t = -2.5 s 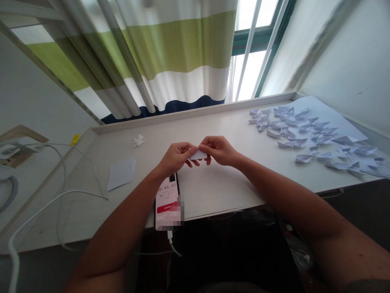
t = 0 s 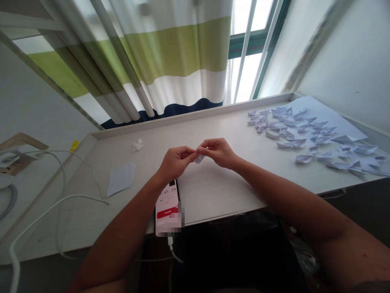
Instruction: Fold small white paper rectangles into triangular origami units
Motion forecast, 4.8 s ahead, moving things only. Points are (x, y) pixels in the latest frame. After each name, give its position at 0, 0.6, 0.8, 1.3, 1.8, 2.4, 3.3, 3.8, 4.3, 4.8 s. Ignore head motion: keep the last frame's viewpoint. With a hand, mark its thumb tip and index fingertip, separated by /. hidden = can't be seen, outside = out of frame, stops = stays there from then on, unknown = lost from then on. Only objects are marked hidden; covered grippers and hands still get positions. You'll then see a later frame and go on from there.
small folded white paper: (199, 156) (199, 152) (198, 150) (197, 152) (195, 146) (198, 148) (200, 146) (199, 142) (197, 145) (197, 145)
left hand: (202, 155)/(200, 155) (199, 150)/(198, 153) (197, 148)/(197, 152) (198, 147)/(194, 151) (197, 150)/(195, 147) (196, 148)/(193, 147) (201, 152)/(194, 149) (201, 149)/(197, 150) (201, 151)/(197, 154) (200, 150)/(199, 155)
right hand: (195, 150)/(197, 153) (194, 152)/(198, 152) (196, 151)/(197, 148) (194, 154)/(197, 155) (196, 147)/(194, 149) (197, 153)/(191, 153) (195, 151)/(200, 145) (194, 148)/(198, 143) (197, 143)/(201, 154) (196, 147)/(200, 154)

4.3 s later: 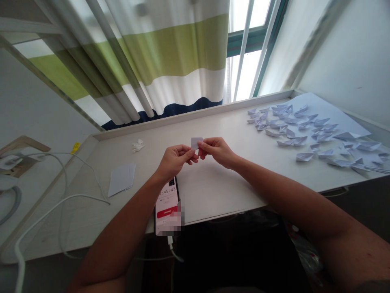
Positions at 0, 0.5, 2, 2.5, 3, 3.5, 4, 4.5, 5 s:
left hand: (200, 150)/(196, 153) (199, 150)/(198, 155) (199, 149)/(198, 155) (197, 148)/(196, 152) (196, 146)/(193, 147) (196, 147)/(193, 148) (196, 147)/(194, 150) (197, 150)/(198, 153) (195, 146)/(195, 143)
right hand: (196, 143)/(200, 154) (195, 146)/(199, 153) (194, 149)/(201, 154) (193, 150)/(199, 154) (193, 148)/(196, 152) (194, 148)/(196, 154) (195, 148)/(198, 151) (191, 154)/(197, 152) (193, 152)/(193, 143)

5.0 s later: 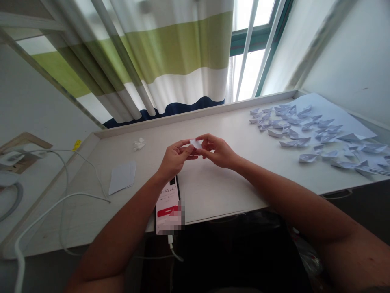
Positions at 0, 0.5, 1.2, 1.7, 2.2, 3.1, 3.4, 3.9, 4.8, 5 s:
small folded white paper: (196, 144) (195, 145) (194, 143) (193, 148) (196, 151) (192, 153) (195, 154) (196, 151) (194, 149) (194, 147)
left hand: (197, 145)/(197, 142) (197, 145)/(194, 141) (192, 145)/(192, 145) (191, 139)/(189, 139) (198, 147)/(194, 151) (198, 147)/(194, 149) (199, 148)/(193, 147) (200, 153)/(194, 145) (198, 149)/(195, 151) (198, 149)/(195, 148)
right hand: (194, 151)/(195, 143) (195, 151)/(193, 145) (198, 143)/(197, 145) (196, 150)/(198, 147) (196, 156)/(195, 149) (196, 155)/(199, 158) (196, 148)/(202, 151) (194, 151)/(198, 148) (195, 149)/(195, 150) (196, 147)/(196, 149)

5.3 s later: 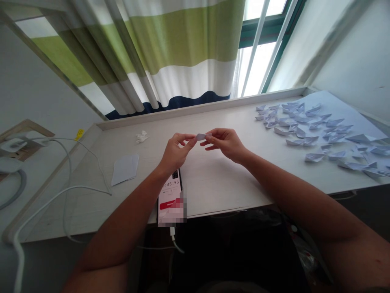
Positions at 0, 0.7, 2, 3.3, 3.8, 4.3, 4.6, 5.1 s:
left hand: (198, 139)/(197, 138) (202, 143)/(200, 138) (201, 138)/(197, 138) (202, 140)/(196, 138) (203, 142)/(198, 141) (202, 142)/(193, 135) (197, 137)/(194, 134) (197, 136)/(192, 132)

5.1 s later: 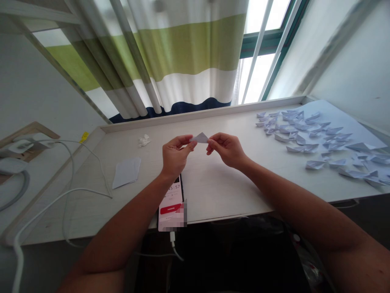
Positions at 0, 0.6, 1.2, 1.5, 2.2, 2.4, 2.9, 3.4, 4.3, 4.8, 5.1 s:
small folded white paper: (200, 138) (200, 140) (201, 140) (202, 142) (204, 141) (204, 141) (205, 144) (202, 141) (205, 148) (202, 147) (203, 145)
left hand: (199, 140)/(194, 136) (201, 144)/(196, 141) (198, 142)/(194, 137) (201, 143)/(198, 141) (202, 144)/(199, 141) (200, 142)/(200, 142) (204, 148)/(202, 149) (200, 144)/(197, 145) (207, 151)/(204, 154) (206, 149)/(200, 153) (205, 149)/(199, 142)
right hand: (206, 141)/(208, 145) (206, 142)/(209, 145) (205, 142)/(206, 145) (205, 144)/(203, 148) (207, 141)/(207, 148) (208, 140)/(208, 147) (206, 142)/(207, 149) (207, 141)/(203, 148) (199, 150)/(207, 155) (202, 146)/(205, 157) (202, 144)/(206, 154)

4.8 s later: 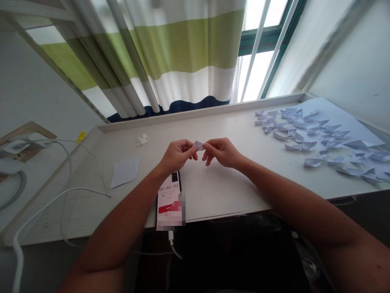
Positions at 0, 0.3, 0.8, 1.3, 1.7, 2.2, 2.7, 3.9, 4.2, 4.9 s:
left hand: (203, 148)/(198, 152) (203, 148)/(197, 141) (205, 153)/(202, 143) (202, 145)/(203, 140) (198, 141)/(201, 135) (206, 151)/(199, 131) (209, 153)/(203, 142) (198, 143)/(200, 142) (202, 147)/(201, 142) (203, 145)/(200, 147)
right hand: (199, 144)/(203, 155) (200, 142)/(204, 153) (198, 151)/(202, 152) (200, 147)/(201, 145) (203, 146)/(197, 145) (201, 142)/(202, 143) (201, 143)/(203, 148) (198, 150)/(197, 143) (199, 147)/(197, 144) (196, 149)/(200, 137)

